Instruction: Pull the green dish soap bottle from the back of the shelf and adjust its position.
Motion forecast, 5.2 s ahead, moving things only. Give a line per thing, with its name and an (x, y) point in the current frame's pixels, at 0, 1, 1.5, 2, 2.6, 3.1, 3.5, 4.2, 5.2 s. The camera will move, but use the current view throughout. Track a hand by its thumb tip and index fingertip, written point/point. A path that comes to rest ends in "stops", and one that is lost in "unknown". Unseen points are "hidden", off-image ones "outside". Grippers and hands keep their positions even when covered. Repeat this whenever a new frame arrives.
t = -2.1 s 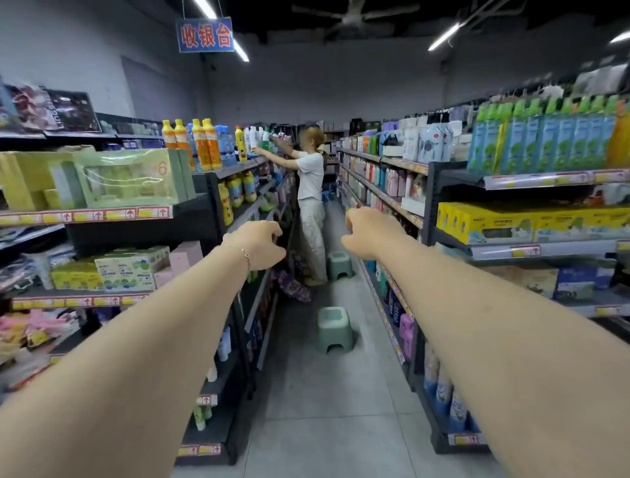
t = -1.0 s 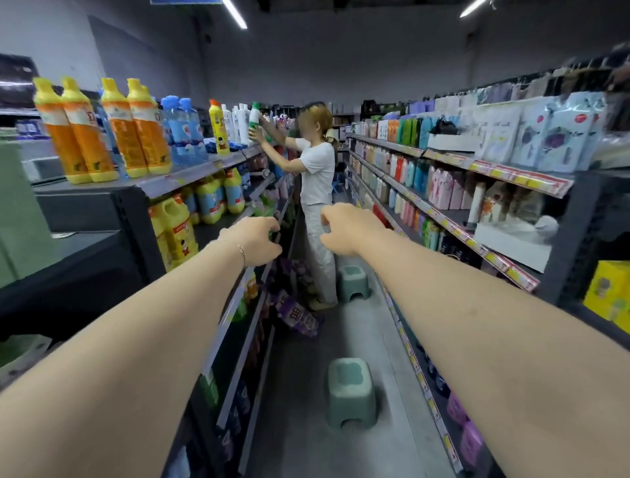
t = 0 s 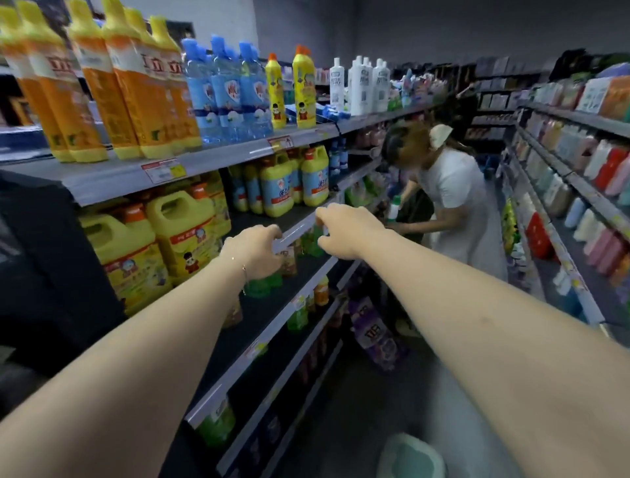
green dish soap pump bottle: hidden (263, 278) (263, 278) (263, 278) (263, 278) (263, 278) (263, 278) (261, 272) (246, 285)
left hand: (279, 254)/(281, 232) (275, 253)/(269, 246) (268, 297)/(262, 288) (260, 306)/(257, 298) (267, 298)/(263, 296) (262, 301)/(255, 298) (268, 301)/(260, 295) (270, 281)/(246, 278) (270, 295)/(246, 288)
right hand: (319, 233)/(319, 223) (285, 242)/(280, 235) (278, 281)/(271, 273) (275, 300)/(267, 293) (265, 292)/(264, 290) (263, 299)/(264, 294) (274, 302)/(279, 297) (275, 286)/(273, 282) (265, 307)/(253, 281)

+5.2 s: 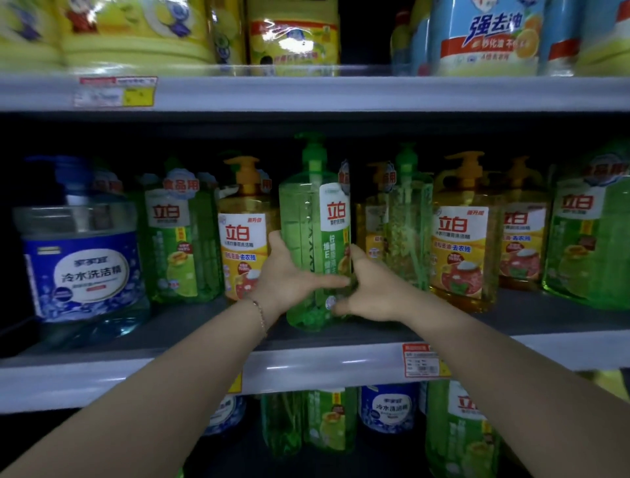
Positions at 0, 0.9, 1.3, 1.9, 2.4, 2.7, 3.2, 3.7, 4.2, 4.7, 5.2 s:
green dish soap pump bottle: (315, 241) (246, 247) (181, 248) (187, 245) stops
yellow dish soap pump bottle: (246, 237) (246, 237) (246, 237) (255, 245) (300, 245) (357, 241) (513, 237) (524, 245) stops
green dish soap pump bottle: (407, 225) (407, 225) (407, 225) (407, 225) (407, 225) (407, 225) (407, 225) (407, 225) (414, 219) (402, 228) (394, 238)
left hand: (346, 283)/(302, 238) (240, 294)/(206, 227) (212, 272)/(116, 221) (227, 268)/(126, 217) (290, 271)/(251, 223) (359, 277)/(338, 231) (534, 271)/(489, 221) (548, 260)/(502, 227) (448, 259)/(396, 231) (409, 248)/(381, 247) (391, 288)/(370, 247)
right hand: (326, 309)/(341, 246) (223, 307)/(262, 252) (178, 299)/(206, 238) (234, 267)/(265, 248) (292, 267)/(314, 244) (370, 275)/(384, 232) (557, 267)/(545, 224) (577, 265)/(579, 223) (488, 271)/(491, 242) (417, 244)/(429, 230) (370, 245)/(400, 232)

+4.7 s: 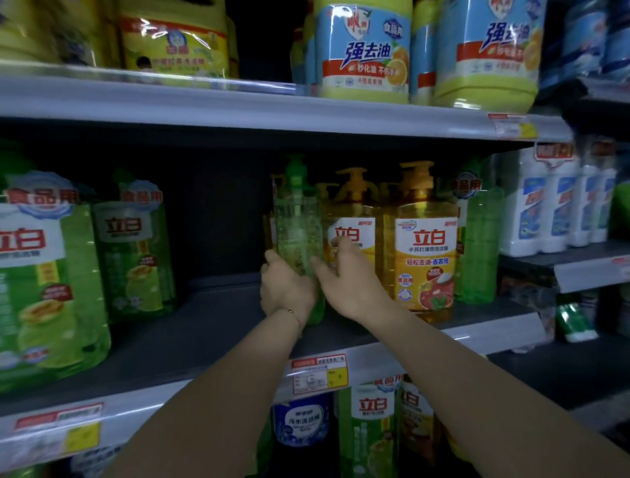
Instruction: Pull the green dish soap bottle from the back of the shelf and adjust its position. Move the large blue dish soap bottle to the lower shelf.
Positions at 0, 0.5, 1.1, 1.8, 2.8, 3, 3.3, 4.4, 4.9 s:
green dish soap pump bottle: (44, 279) (44, 279) (44, 279) (44, 279) (28, 270) (25, 273) (73, 269) outside outside
green dish soap pump bottle: (298, 241) (288, 252) (168, 253) (140, 262) (146, 251) (80, 251) stops
left hand: (309, 260)/(283, 260) (285, 304)/(267, 262) (209, 305)/(136, 243) (181, 306)/(70, 256) (99, 302)/outside (87, 305)/(4, 294) (129, 309)/(72, 279) outside outside
right hand: (310, 258)/(324, 243) (263, 261)/(299, 245) (169, 258)/(184, 234) (137, 276)/(165, 238) (144, 274)/(175, 246) (63, 288)/(116, 263) (99, 279)/(126, 250) outside outside

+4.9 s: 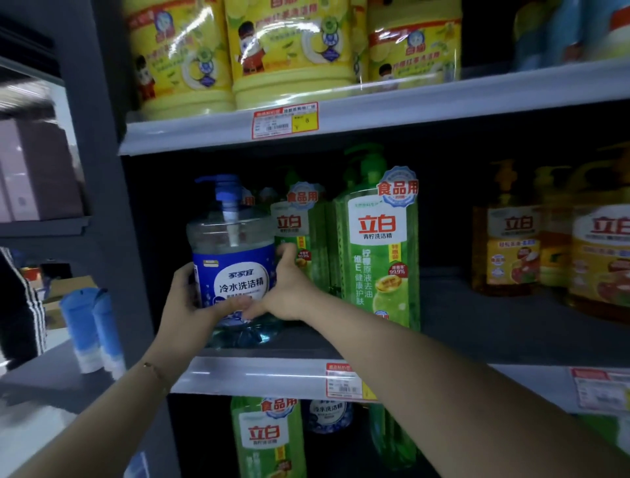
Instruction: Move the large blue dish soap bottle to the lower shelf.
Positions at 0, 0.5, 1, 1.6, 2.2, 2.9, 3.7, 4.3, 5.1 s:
large blue-label dish soap bottle: (234, 271) (262, 259) (470, 309) outside outside (527, 463) stops
left hand: (247, 302)/(214, 261) (283, 309)/(226, 244) (519, 408)/(430, 292) outside/(614, 429) outside/(529, 449) outside/(495, 437) outside/(588, 412) outside outside
right hand: (245, 316)/(269, 254) (270, 316)/(300, 225) (496, 406)/(522, 256) outside outside/(598, 453) outside/(567, 449) outside outside outside

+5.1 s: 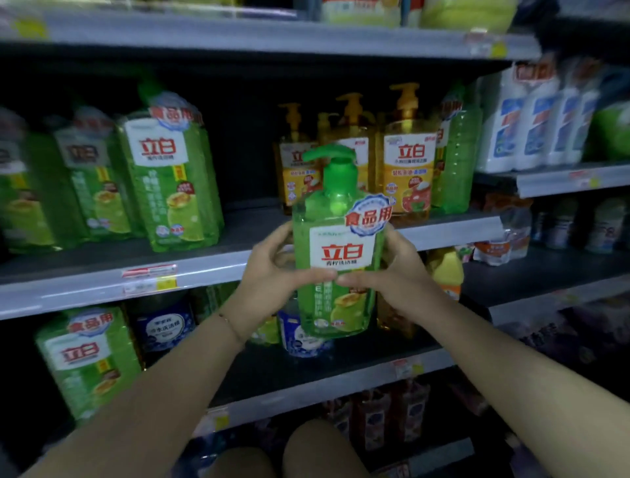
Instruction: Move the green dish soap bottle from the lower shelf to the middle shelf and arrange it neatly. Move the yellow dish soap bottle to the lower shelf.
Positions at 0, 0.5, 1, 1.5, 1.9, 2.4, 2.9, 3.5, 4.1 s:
green dish soap pump bottle: (338, 251) (181, 174) (71, 163) (66, 180) (83, 180) (93, 184) stops
yellow dish soap pump bottle: (351, 143) (351, 143) (351, 143) (351, 143) (351, 143) (351, 143) (351, 143) (343, 159) (319, 163)
left hand: (335, 278)/(319, 228) (163, 187)/(153, 146) (43, 165)/(37, 127) (42, 179)/(36, 148) (66, 172)/(37, 154) (142, 216)/(140, 201) (299, 202)/(298, 185) (349, 190)/(335, 174) (319, 184)/(298, 174)
right hand: (338, 282)/(352, 225) (178, 194)/(208, 126) (74, 179)/(86, 122) (48, 184)/(87, 131) (79, 220)/(116, 151) (128, 181)/(135, 167) (330, 190)/(332, 175) (341, 188)/(353, 173) (323, 195)/(324, 182)

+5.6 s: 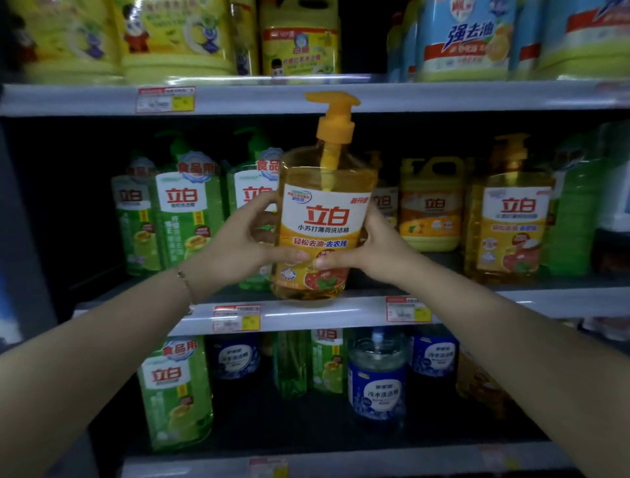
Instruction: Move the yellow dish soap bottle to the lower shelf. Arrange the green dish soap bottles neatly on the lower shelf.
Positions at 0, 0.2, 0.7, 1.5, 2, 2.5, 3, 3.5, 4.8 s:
yellow dish soap pump bottle: (323, 215) (281, 243) (230, 325) (265, 398) (329, 401) (336, 402) (278, 384) (267, 373) (266, 367)
left hand: (309, 259)/(301, 201) (265, 297)/(260, 232) (210, 388)/(205, 312) (256, 438)/(251, 383) (329, 435)/(314, 378) (329, 436)/(317, 380) (265, 417)/(253, 368) (259, 395)/(245, 366) (166, 435)/(152, 391)
right hand: (316, 265)/(332, 198) (280, 298)/(295, 222) (234, 379)/(242, 306) (273, 432)/(276, 376) (336, 435)/(338, 376) (344, 436)/(344, 386) (279, 411)/(287, 376) (271, 402)/(288, 365) (174, 423)/(191, 363)

